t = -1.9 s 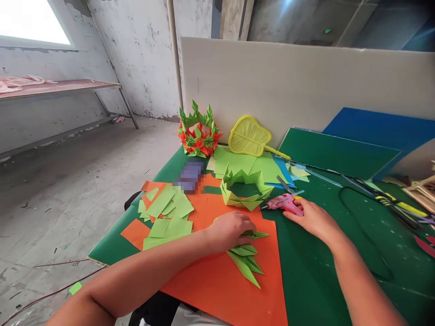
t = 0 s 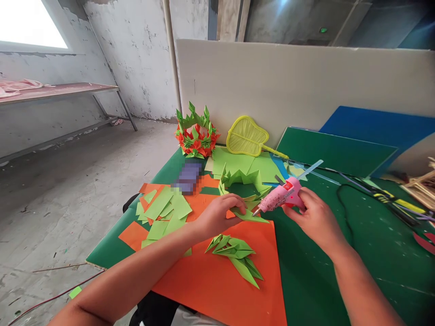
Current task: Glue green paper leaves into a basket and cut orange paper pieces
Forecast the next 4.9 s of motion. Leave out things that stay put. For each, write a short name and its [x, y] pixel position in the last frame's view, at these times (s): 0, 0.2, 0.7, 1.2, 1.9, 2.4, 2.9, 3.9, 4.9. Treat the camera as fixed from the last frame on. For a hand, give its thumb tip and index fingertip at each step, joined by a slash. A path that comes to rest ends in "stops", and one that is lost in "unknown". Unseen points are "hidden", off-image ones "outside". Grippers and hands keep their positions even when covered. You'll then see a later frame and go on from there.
pink hot glue gun: [284, 194] [285, 193] [296, 187] [294, 187] [296, 188] [298, 188] [302, 188] [285, 206] [284, 208]
folded green paper leaf: [250, 216] [250, 213] [251, 203] [249, 204] [248, 203] [248, 202] [250, 201] [236, 185] [233, 192]
left hand: [240, 219]/[243, 216] [242, 218]/[247, 212] [245, 203]/[238, 198] [245, 207]/[241, 202] [245, 203]/[240, 200] [244, 202]/[240, 199] [243, 202]/[239, 198] [226, 182]/[226, 175] [229, 186]/[227, 185]
right hand: [284, 203]/[288, 203] [284, 203]/[290, 202] [287, 198]/[294, 199] [286, 198]/[292, 198] [292, 197]/[298, 201] [296, 197]/[304, 202] [299, 196]/[306, 199] [285, 212]/[292, 214] [235, 189]/[237, 189]

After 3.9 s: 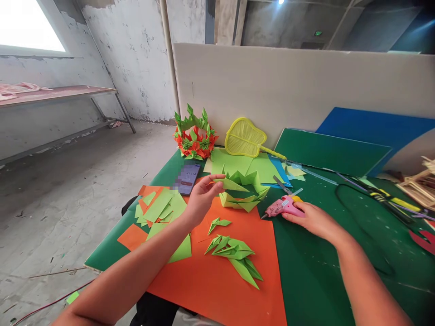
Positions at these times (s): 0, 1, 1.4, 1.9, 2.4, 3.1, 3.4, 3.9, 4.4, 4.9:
left hand: [224, 183]/[224, 176] [227, 187]/[225, 186] [222, 206]/[214, 207] [225, 200]/[218, 202] [225, 198]/[221, 201] [225, 198]/[221, 201] [226, 196]/[221, 201] [226, 197]/[222, 202] [225, 199]/[223, 202] [224, 202]/[222, 203]
right hand: [284, 212]/[290, 214] [233, 190]/[235, 190] [240, 181]/[242, 182] [233, 187]/[234, 188] [229, 188]/[231, 190] [227, 188]/[231, 191] [227, 188]/[231, 191] [228, 187]/[233, 190] [229, 187]/[233, 190] [228, 188]/[230, 185]

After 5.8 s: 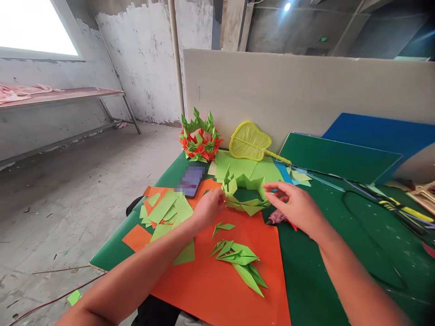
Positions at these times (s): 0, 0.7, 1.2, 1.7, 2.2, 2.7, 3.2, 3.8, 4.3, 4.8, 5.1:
pink hot glue gun: [281, 216] [288, 213] [288, 200] [285, 199] [278, 201] [277, 201] [278, 201] [280, 201] [284, 202] [296, 210] [285, 217]
small folded green paper leaf: [228, 226] [228, 226] [232, 231] [245, 214] [246, 218] [245, 219] [245, 219] [243, 215] [242, 210] [244, 213] [246, 215]
left hand: [222, 203]/[222, 202] [229, 203]/[226, 188] [225, 232]/[225, 227] [248, 220]/[244, 216] [247, 208]/[238, 219] [247, 209]/[237, 221] [247, 210]/[237, 220] [244, 206]/[235, 217] [242, 201]/[233, 213] [244, 204]/[236, 215] [246, 207]/[236, 216]
right hand: [268, 194]/[265, 190] [300, 225]/[299, 221] [299, 213]/[295, 206] [293, 212]/[288, 202] [277, 213]/[282, 205] [279, 211]/[281, 204] [281, 210]/[281, 203] [283, 211]/[283, 203] [283, 213]/[287, 205] [297, 221]/[306, 219] [290, 208]/[289, 209]

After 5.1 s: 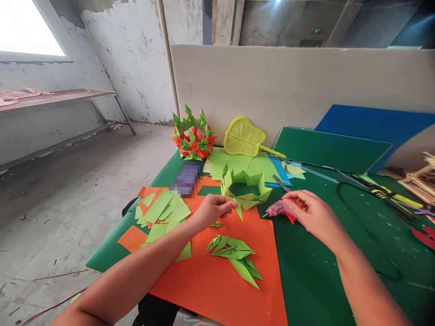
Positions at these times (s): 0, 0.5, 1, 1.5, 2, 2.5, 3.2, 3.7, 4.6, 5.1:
small folded green paper leaf: [239, 211] [239, 214] [248, 199] [249, 192] [246, 187] [243, 190] [242, 191] [241, 191] [239, 189] hidden
left hand: [239, 202]/[231, 213] [241, 205]/[235, 214] [235, 200]/[235, 211] [229, 191]/[227, 199] [234, 198]/[230, 203] [237, 200]/[232, 205] [236, 200]/[235, 203] [236, 199]/[231, 205] [235, 198]/[230, 203] [232, 195]/[228, 197]
right hand: [282, 202]/[282, 203] [239, 205]/[239, 208] [247, 192]/[251, 195] [253, 182]/[253, 186] [248, 183]/[250, 186] [246, 186]/[247, 190] [244, 188]/[246, 192] [242, 189]/[244, 192] [243, 196]/[239, 185] [242, 201]/[240, 181]

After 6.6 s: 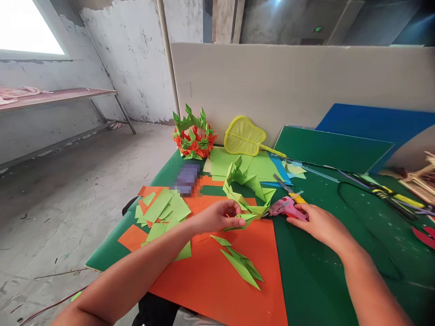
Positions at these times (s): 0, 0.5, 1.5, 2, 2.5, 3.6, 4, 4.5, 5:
pink hot glue gun: [285, 207] [297, 204] [279, 202] [276, 203] [277, 203] [280, 202] [282, 202] [290, 201] [292, 202]
folded green paper leaf: [245, 218] [237, 211] [240, 216] [241, 216] [241, 214] [235, 205] [234, 203] [236, 203] [237, 207]
folded green paper leaf: [238, 225] [233, 222] [242, 236] stops
left hand: [247, 223]/[237, 218] [244, 209]/[241, 204] [241, 201]/[240, 207] [240, 201]/[245, 208] [240, 199]/[243, 204] [232, 191]/[236, 195] [231, 190]/[235, 193] [230, 189]/[234, 192] [233, 193]/[229, 192]
right hand: [288, 216]/[293, 210] [297, 214]/[298, 204] [276, 212]/[285, 213] [274, 211]/[282, 213] [277, 210]/[285, 215] [282, 210]/[285, 211] [284, 210]/[285, 209] [288, 211]/[296, 200] [293, 211]/[305, 211]

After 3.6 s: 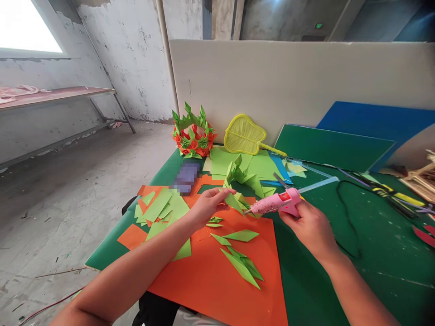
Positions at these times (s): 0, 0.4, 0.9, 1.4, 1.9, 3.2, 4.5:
pink hot glue gun: [281, 201] [283, 201] [290, 200] [292, 202] [297, 195] [299, 200] [299, 200]
folded green paper leaf: [235, 204] [234, 202] [236, 202] [237, 207] [238, 210] [246, 184] [243, 186]
left hand: [232, 190]/[236, 194] [231, 189]/[235, 192] [230, 188]/[234, 191] [233, 192]/[228, 191] [235, 195]/[229, 192] [236, 201]/[237, 192] [239, 196]/[239, 197]
right hand: [283, 209]/[285, 210] [284, 209]/[285, 208] [288, 211]/[296, 200] [293, 210]/[305, 210] [297, 197]/[310, 198] [249, 185]/[252, 187] [244, 192]/[248, 195]

